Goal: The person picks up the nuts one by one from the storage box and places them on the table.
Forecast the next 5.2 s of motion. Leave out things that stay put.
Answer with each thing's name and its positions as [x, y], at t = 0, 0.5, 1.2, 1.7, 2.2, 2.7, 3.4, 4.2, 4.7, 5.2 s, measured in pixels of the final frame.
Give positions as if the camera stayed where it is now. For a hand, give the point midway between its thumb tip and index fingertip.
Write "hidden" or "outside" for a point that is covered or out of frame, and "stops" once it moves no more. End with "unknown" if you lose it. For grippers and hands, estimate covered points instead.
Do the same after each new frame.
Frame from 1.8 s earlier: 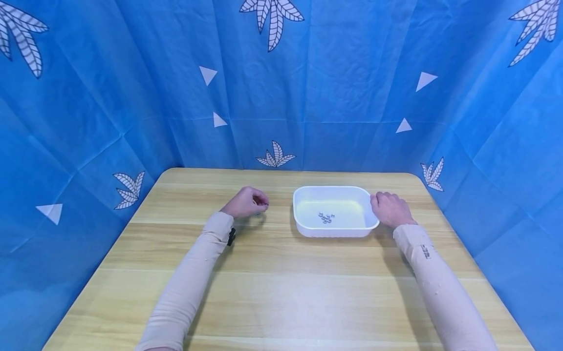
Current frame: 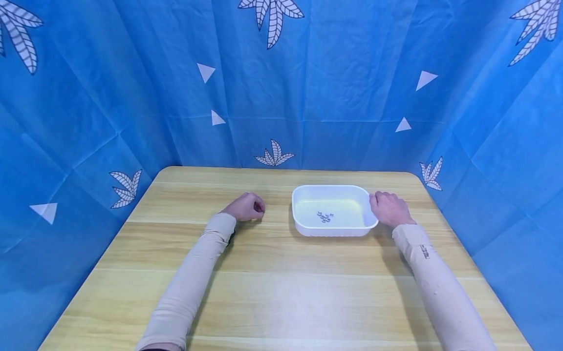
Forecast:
left hand: [259, 215] [259, 207] [270, 197] [283, 197] [298, 201] [306, 205] [316, 211] [319, 211] [317, 213] [315, 215]

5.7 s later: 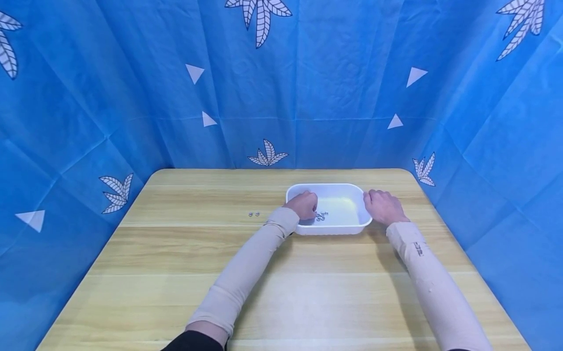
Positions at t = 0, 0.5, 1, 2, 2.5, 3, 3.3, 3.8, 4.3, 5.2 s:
small metal nut: hidden hidden hidden [323, 210] [321, 210] [316, 208] [312, 206] [303, 202] [292, 200] [269, 203]
left hand: [311, 213] [312, 214] [313, 217] [320, 214] [317, 214] [312, 212] [308, 210] [299, 206] [290, 204] [266, 206]

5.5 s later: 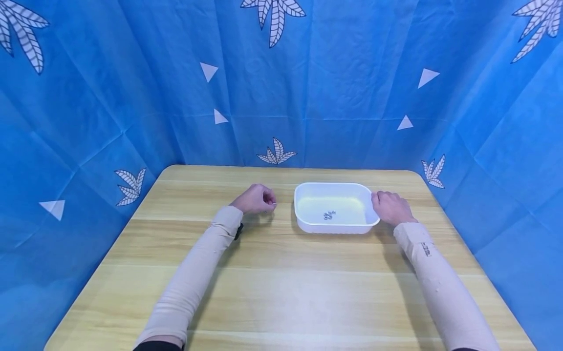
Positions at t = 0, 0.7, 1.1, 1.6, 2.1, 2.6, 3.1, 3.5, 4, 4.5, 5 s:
left hand: [271, 207] [269, 211] [269, 213] [270, 210] [274, 196] [290, 194] [305, 203] [311, 208] [314, 212] stops

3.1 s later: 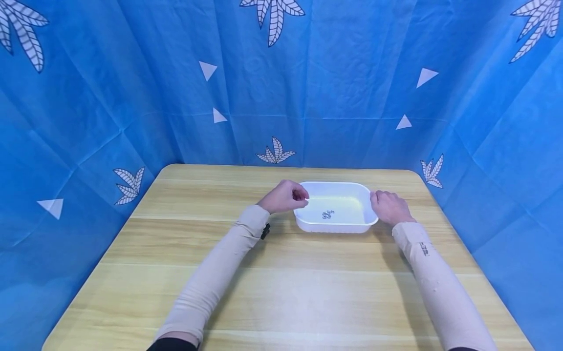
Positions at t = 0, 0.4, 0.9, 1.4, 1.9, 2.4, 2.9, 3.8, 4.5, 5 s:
left hand: [304, 203] [309, 207] [313, 211] [314, 213] [315, 214] [317, 215] [321, 215] stops

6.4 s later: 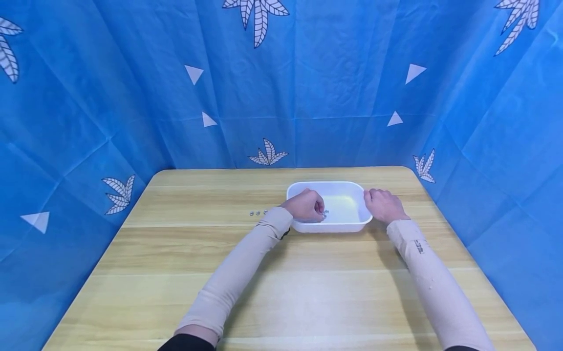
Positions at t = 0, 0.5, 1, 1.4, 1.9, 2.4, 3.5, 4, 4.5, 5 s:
small metal nut: [322, 214] [320, 213] [316, 210] [311, 207] [301, 203] [287, 200] [273, 207] [273, 212] stops
left hand: [319, 218] [317, 216] [313, 213] [307, 210] [296, 206] [284, 202] [269, 208] stops

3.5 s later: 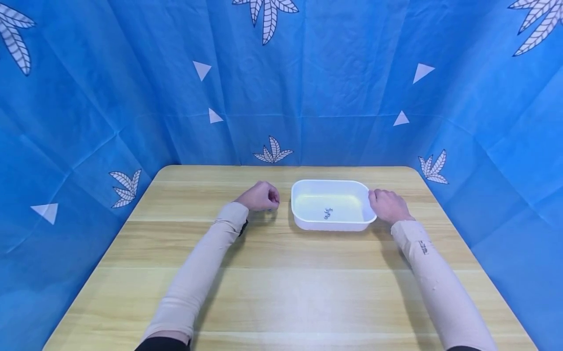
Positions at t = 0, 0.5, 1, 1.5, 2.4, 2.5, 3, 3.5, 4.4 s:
left hand: [274, 205] [274, 210] [273, 210] [273, 207] [300, 200] [303, 202] [315, 209] [317, 213] [320, 216]

